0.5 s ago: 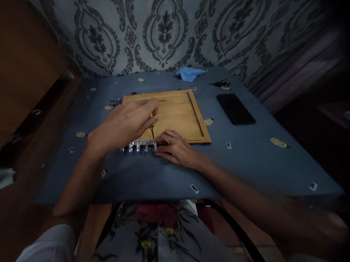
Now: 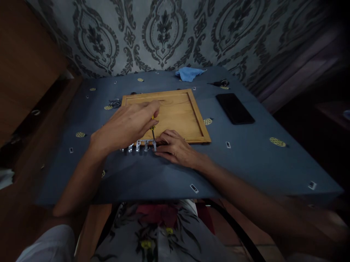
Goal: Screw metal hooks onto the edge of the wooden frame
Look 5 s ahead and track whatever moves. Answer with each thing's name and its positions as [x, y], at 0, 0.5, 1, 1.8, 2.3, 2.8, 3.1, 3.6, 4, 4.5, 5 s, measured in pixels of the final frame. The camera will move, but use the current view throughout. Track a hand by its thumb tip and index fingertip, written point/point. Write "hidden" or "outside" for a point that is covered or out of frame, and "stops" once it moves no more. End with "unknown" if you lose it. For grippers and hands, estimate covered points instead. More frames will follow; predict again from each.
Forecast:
left hand: [153, 120]/[152, 118] [155, 121]/[152, 119] [155, 123]/[159, 115] [152, 123]/[156, 118] [151, 123]/[154, 118] [151, 124]/[153, 120] [152, 124]/[153, 120] [151, 124]/[153, 120] [149, 125]/[151, 123] [156, 124]/[155, 121] [153, 121]/[157, 112]

